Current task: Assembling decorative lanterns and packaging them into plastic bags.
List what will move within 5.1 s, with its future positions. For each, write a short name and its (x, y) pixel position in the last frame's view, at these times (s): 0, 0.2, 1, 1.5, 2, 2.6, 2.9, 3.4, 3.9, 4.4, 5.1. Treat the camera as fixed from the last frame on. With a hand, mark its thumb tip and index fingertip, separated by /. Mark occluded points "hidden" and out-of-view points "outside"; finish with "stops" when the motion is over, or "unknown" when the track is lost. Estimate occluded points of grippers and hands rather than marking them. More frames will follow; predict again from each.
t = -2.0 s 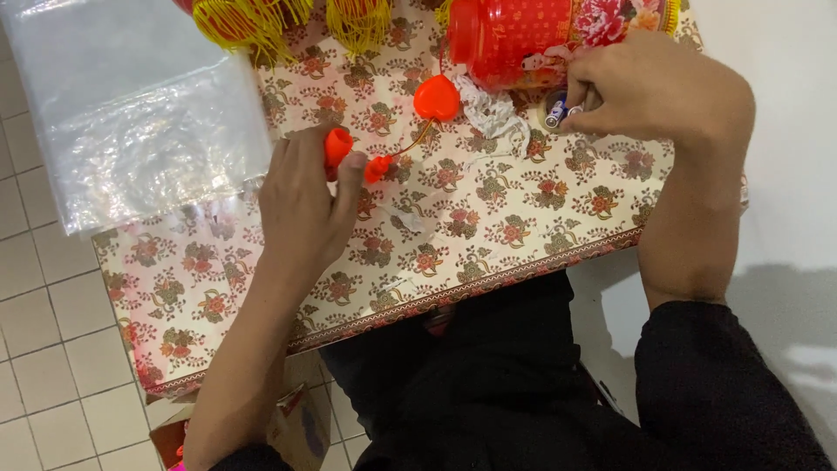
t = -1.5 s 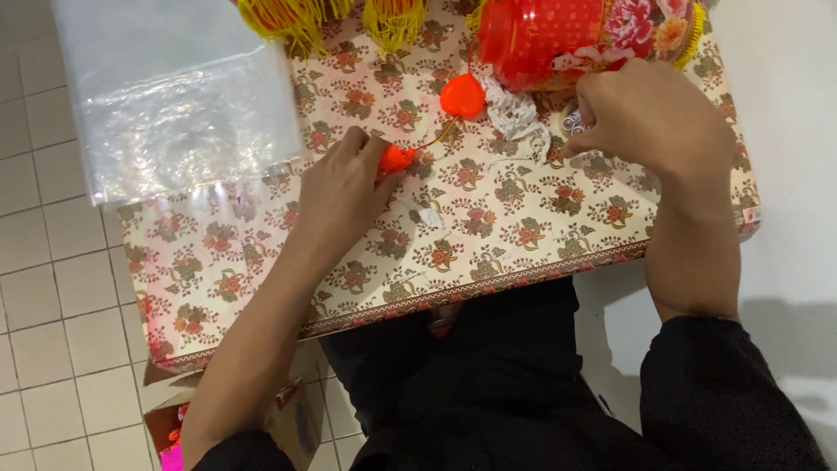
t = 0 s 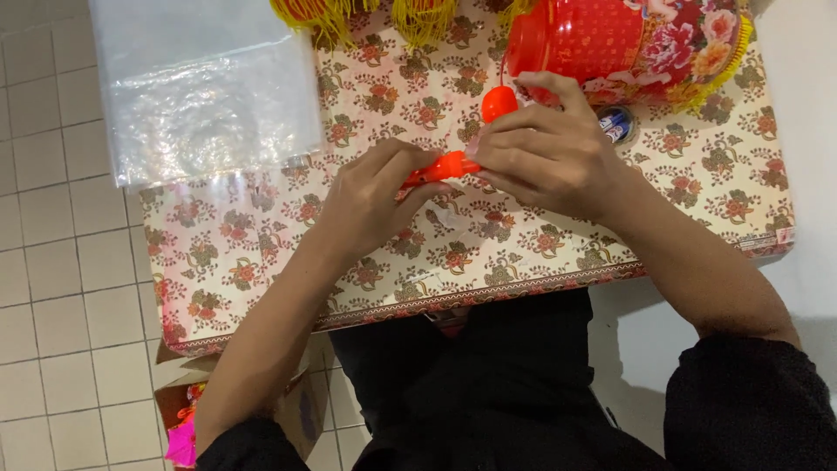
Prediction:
orange-red plastic handle tube: (421, 174) (432, 169) (434, 199) (421, 182) (429, 165) (425, 163) (423, 161) (433, 164) stops
left hand: (447, 188)/(432, 162) (444, 180)/(436, 154) (443, 181)/(447, 198) (455, 192)/(441, 175) (440, 178)/(440, 146) (442, 175)/(427, 145) (435, 170)/(424, 151) (433, 168)/(432, 151) (444, 181)/(429, 156) (440, 184)/(424, 153) (451, 184)/(432, 153)
right hand: (467, 171)/(472, 160) (466, 169)/(466, 163) (466, 200)/(456, 197) (463, 191)/(464, 175) (470, 175)/(470, 155) (473, 166)/(472, 148) (473, 167)/(474, 149) (468, 169)/(464, 150) stops

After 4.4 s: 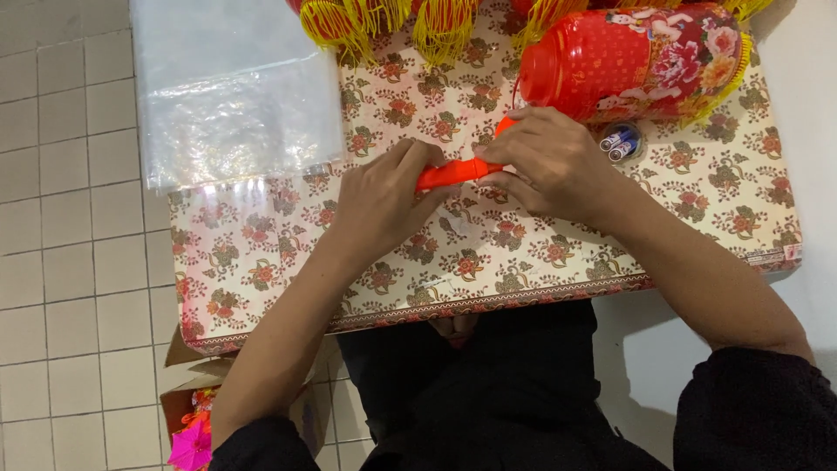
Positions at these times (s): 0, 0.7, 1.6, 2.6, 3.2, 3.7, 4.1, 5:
red decorated lantern with yellow fringe: (632, 63) (632, 63) (632, 63) (555, 60) (359, 96) (385, 112) (389, 116) (413, 123)
orange-red plastic handle tube: (442, 175) (444, 176) (449, 167) (376, 150) (270, 120) (290, 118) (293, 109) (343, 128)
left hand: (453, 193)/(440, 163) (464, 193)/(447, 163) (449, 166)/(435, 156) (436, 194)/(395, 100) (360, 136)/(271, 74) (363, 124)/(275, 63) (357, 119)/(298, 58) (416, 157)/(365, 76)
right hand: (482, 181)/(486, 161) (479, 183)/(483, 162) (476, 195)/(479, 151) (525, 148)/outside (490, 154)/(495, 67) (437, 232)/(435, 208) (484, 163)/(489, 156) (427, 128)/(402, 96)

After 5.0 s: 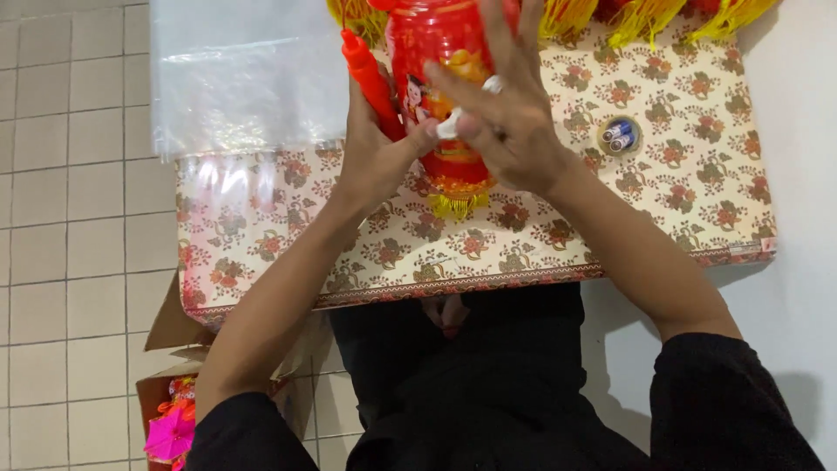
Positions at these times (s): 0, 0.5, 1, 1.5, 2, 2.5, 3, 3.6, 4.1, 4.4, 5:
red decorated lantern with yellow fringe: (445, 92) (482, 95) (490, 98) (464, 96) (510, 107) (438, 84) (510, 121) (426, 76) (506, 123) (506, 108) (485, 114)
orange-red plastic handle tube: (375, 94) (397, 103) (404, 108) (373, 83) (434, 110) (353, 71) (427, 108) (348, 79) (425, 117) (438, 131) (395, 106)
crumpled white cloth: (468, 110) (522, 98) (541, 79) (507, 124) (582, 41) (472, 171) (585, 43) (466, 185) (585, 51) (582, 60) (543, 103)
left hand: (445, 124)/(397, 48) (466, 139)/(427, 72) (470, 144)/(429, 70) (439, 126)/(400, 44) (465, 138)/(442, 82) (401, 87)/(366, 52) (459, 144)/(450, 67) (403, 94)/(412, 80) (460, 162)/(475, 121) (481, 165)/(458, 70) (440, 147)/(457, 116)
right hand: (451, 103)/(433, 67) (520, 88)/outside (539, 60)/outside (498, 104)/(482, 98) (600, 30)/outside (457, 149)/(438, 98) (604, 35)/(558, 3) (453, 152)/(444, 104) (598, 42)/(559, 4) (596, 52)/outside (541, 77)/(534, 19)

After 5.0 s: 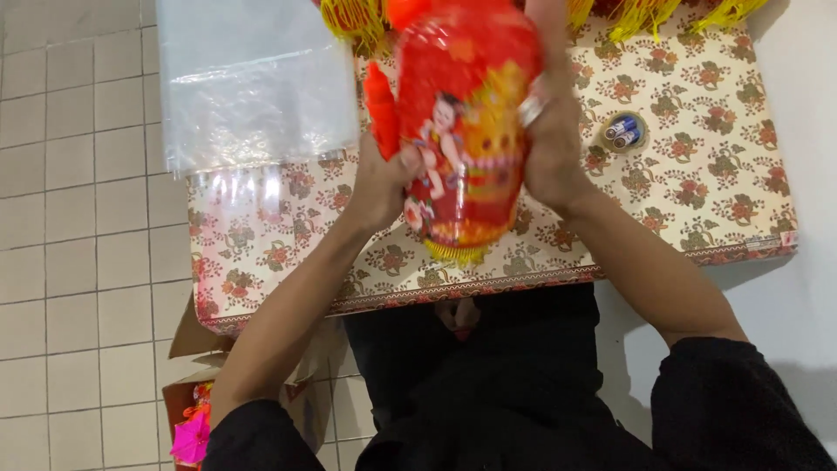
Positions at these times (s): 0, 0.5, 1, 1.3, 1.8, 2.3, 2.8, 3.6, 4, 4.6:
red decorated lantern with yellow fringe: (467, 124) (494, 117) (453, 115) (492, 149) (429, 106) (498, 137) (501, 133) (434, 92) (427, 109) (436, 79)
orange-red plastic handle tube: (383, 118) (425, 133) (375, 106) (416, 130) (354, 73) (422, 138) (425, 158) (357, 96) (347, 86) (366, 111)
crumpled white cloth: (531, 107) (562, 57) (497, 155) (576, 62) (495, 155) (560, 68) (563, 107) (445, 208) (504, 172) (468, 183)
left hand: (427, 157)/(448, 123) (465, 168)/(468, 120) (421, 146)/(439, 116) (436, 177)/(474, 118) (375, 135)/(434, 114) (470, 179)/(463, 138) (479, 193)/(452, 104) (388, 102)/(413, 87) (372, 116)/(426, 79) (389, 127)/(416, 54)
right hand: (526, 82)/(518, 23) (585, 49)/outside (485, 140)/(500, 63) (592, 64)/outside (484, 152)/(493, 43) (565, 55)/outside (567, 99)/(554, 16) (436, 194)/(398, 158) (514, 187)/(491, 86) (452, 172)/(459, 98)

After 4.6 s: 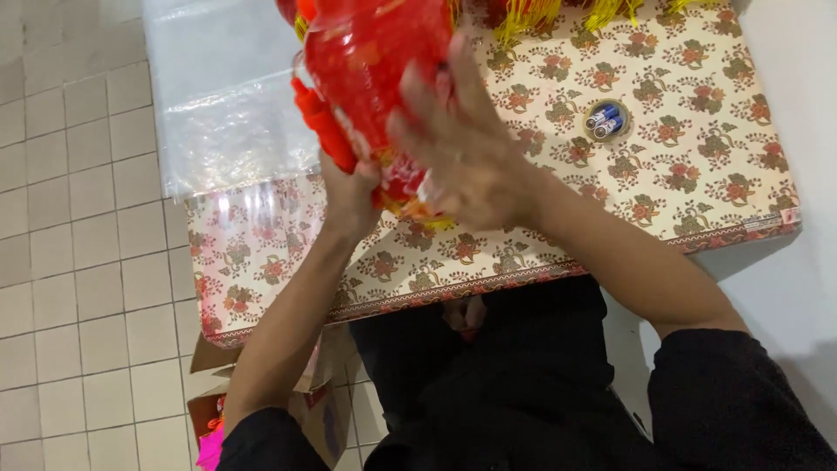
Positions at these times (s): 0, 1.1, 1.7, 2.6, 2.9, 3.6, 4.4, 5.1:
red decorated lantern with yellow fringe: (390, 94) (385, 110) (437, 118) (439, 139) (412, 100) (390, 105) (348, 100) (423, 116)
orange-red plastic handle tube: (328, 131) (317, 122) (352, 118) (376, 113) (346, 129) (312, 122) (255, 107) (359, 128)
crumpled white cloth: (430, 191) (417, 207) (478, 129) (496, 114) (418, 181) (455, 116) (485, 80) (463, 82)
left hand: (348, 145)/(374, 71) (369, 168)/(392, 134) (385, 132)/(411, 115) (384, 149)/(412, 130) (400, 152)/(401, 145) (362, 145)/(374, 116) (305, 117)/(322, 104) (398, 143)/(405, 122)
right hand: (418, 181)/(407, 112) (412, 185)/(400, 126) (478, 129)/(478, 26) (505, 111)/(486, 26) (415, 159)/(416, 98) (455, 115)/(450, 26) (483, 61)/(487, 96) (463, 91)/(467, 11)

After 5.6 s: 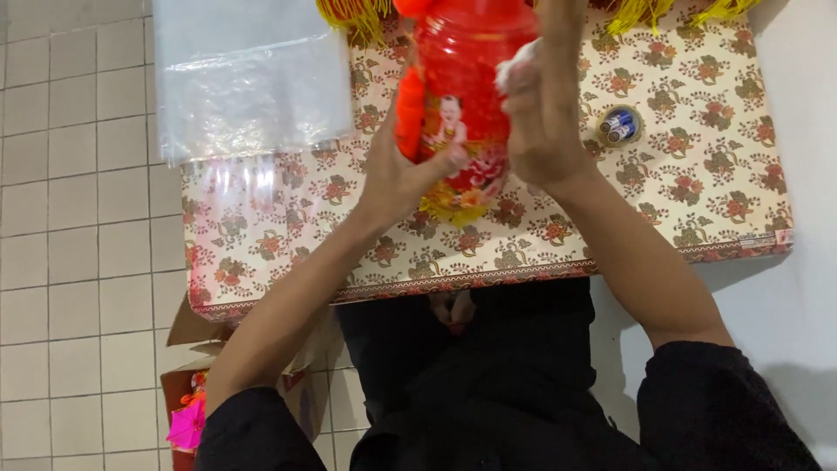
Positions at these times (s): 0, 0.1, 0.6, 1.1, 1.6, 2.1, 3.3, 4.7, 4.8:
red decorated lantern with yellow fringe: (471, 99) (476, 93) (464, 111) (469, 107) (487, 78) (407, 85) (474, 105) (415, 82) (415, 83)
orange-red plastic handle tube: (409, 118) (417, 124) (392, 115) (410, 122) (445, 156) (341, 105) (395, 119) (339, 96) (339, 95)
crumpled white cloth: (518, 67) (537, 57) (524, 71) (513, 73) (536, 76) (476, 106) (558, 28) hidden hidden
left hand: (469, 149)/(432, 73) (470, 155)/(417, 58) (447, 150)/(448, 111) (468, 158)/(420, 60) (498, 175)/(413, 83) (408, 113)/(378, 71) (410, 136)/(406, 76) (388, 101)/(372, 66) (387, 103)/(375, 61)
right hand: (517, 63)/outside (546, 54)/outside (508, 49)/outside (511, 76)/outside (546, 74)/outside (486, 96)/(490, 20) (554, 42)/(515, 12) (478, 58)/(480, 13) (490, 44)/outside

